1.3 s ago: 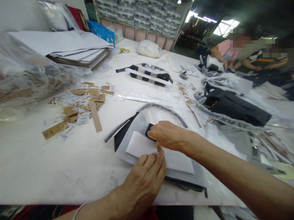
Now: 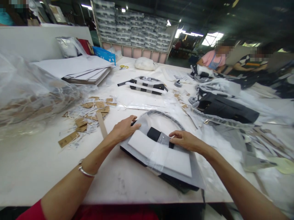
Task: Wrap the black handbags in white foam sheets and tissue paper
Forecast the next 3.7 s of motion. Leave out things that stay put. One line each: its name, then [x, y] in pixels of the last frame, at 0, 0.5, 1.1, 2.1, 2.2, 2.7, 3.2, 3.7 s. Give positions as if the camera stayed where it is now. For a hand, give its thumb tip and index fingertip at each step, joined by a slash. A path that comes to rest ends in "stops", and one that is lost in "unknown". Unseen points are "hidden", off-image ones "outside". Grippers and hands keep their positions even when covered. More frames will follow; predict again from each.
black handbag with tissue and foam pad: [158, 152] [159, 155] [159, 155] [159, 140] [159, 140] [166, 148] [170, 146] [172, 148]
left hand: [140, 123]/[137, 118] [135, 122]/[134, 117] [133, 156]/[145, 152] [152, 135]/[153, 125] [150, 135]/[152, 126] [149, 154]/[155, 143] [149, 159]/[161, 151] [150, 162]/[162, 152]
right hand: [170, 140]/[169, 139] [174, 141]/[172, 139] [167, 180]/[157, 169] [162, 159]/[169, 136] [161, 159]/[169, 136] [185, 170]/[189, 152] outside/[206, 207] outside

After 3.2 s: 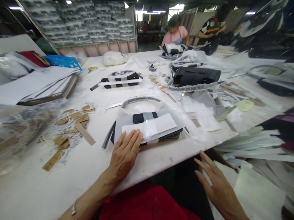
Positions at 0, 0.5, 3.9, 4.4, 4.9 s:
left hand: [138, 145]/[144, 134] [140, 147]/[145, 135] [136, 145]/[144, 133] [168, 206]/[168, 180] outside/[141, 218]
right hand: [199, 173]/[195, 161] [227, 199]/[223, 188] unknown

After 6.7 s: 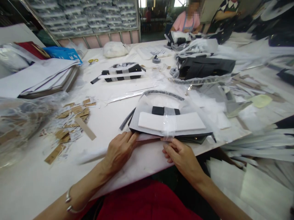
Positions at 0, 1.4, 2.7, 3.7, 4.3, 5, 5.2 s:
black handbag with tissue and foam pad: [169, 122] [170, 121] [160, 125] [160, 127] [159, 126] [155, 126] [154, 125]
long white foam strip: [124, 147] [135, 136] [127, 152] [146, 147] [151, 145] [161, 141] [157, 140]
left hand: [136, 139]/[137, 136] [147, 142]/[150, 143] [138, 144]/[144, 141] [135, 141]/[140, 142] [135, 141]/[140, 141] [130, 143]/[135, 136] [136, 145]/[144, 133]
right hand: [164, 144]/[162, 146] [181, 135]/[182, 135] [171, 145]/[170, 142] [188, 146]/[190, 142] [186, 138]/[195, 137] [210, 134]/[220, 136] [194, 146]/[197, 144]

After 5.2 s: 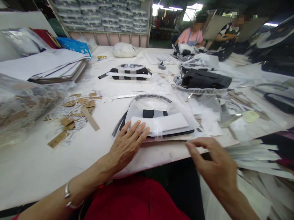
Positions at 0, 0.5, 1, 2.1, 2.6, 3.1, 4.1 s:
black handbag with tissue and foam pad: [157, 123] [156, 123] [155, 119] [154, 131] [152, 131] [152, 132] [159, 129]
long white foam strip: [158, 137] [157, 138] [154, 133] [160, 150] stops
left hand: [139, 140]/[147, 130] [141, 134]/[149, 127] [144, 129]/[147, 123] [147, 147]/[154, 139] [148, 147]/[153, 138] [147, 148]/[153, 138] [147, 117]/[144, 118]
right hand: [191, 145]/[194, 144] [156, 140]/[158, 141] [154, 137]/[156, 144] [166, 119]/[165, 117] [151, 113]/[149, 115] unknown

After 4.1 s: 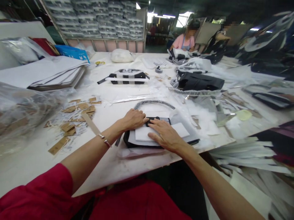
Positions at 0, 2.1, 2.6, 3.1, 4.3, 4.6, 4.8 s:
black handbag with tissue and foam pad: [158, 131] hidden hidden [157, 133] [156, 129] [152, 119] [132, 104]
long white foam strip: [158, 151] [158, 151] [158, 151] [158, 151] [158, 151] [160, 123] [133, 103]
right hand: [149, 134]/[148, 126] [205, 162]/[201, 160] [202, 169]/[198, 169] [232, 144]/[230, 143] [190, 101]/[190, 104] [184, 111]/[184, 111] [186, 111]/[184, 112]

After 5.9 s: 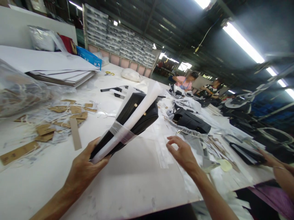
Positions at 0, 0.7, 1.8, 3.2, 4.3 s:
black handbag with tissue and foam pad: [126, 125] [148, 170] [149, 165] [148, 169] [154, 172]
long white foam strip: [128, 125] hidden [151, 194] stops
translucent tissue band: hidden hidden [144, 131] [127, 201] outside
left hand: [105, 151]/[102, 138] [126, 179]/[134, 174] [136, 179]/[142, 173] [134, 178]/[139, 171] [134, 190]/[141, 180]

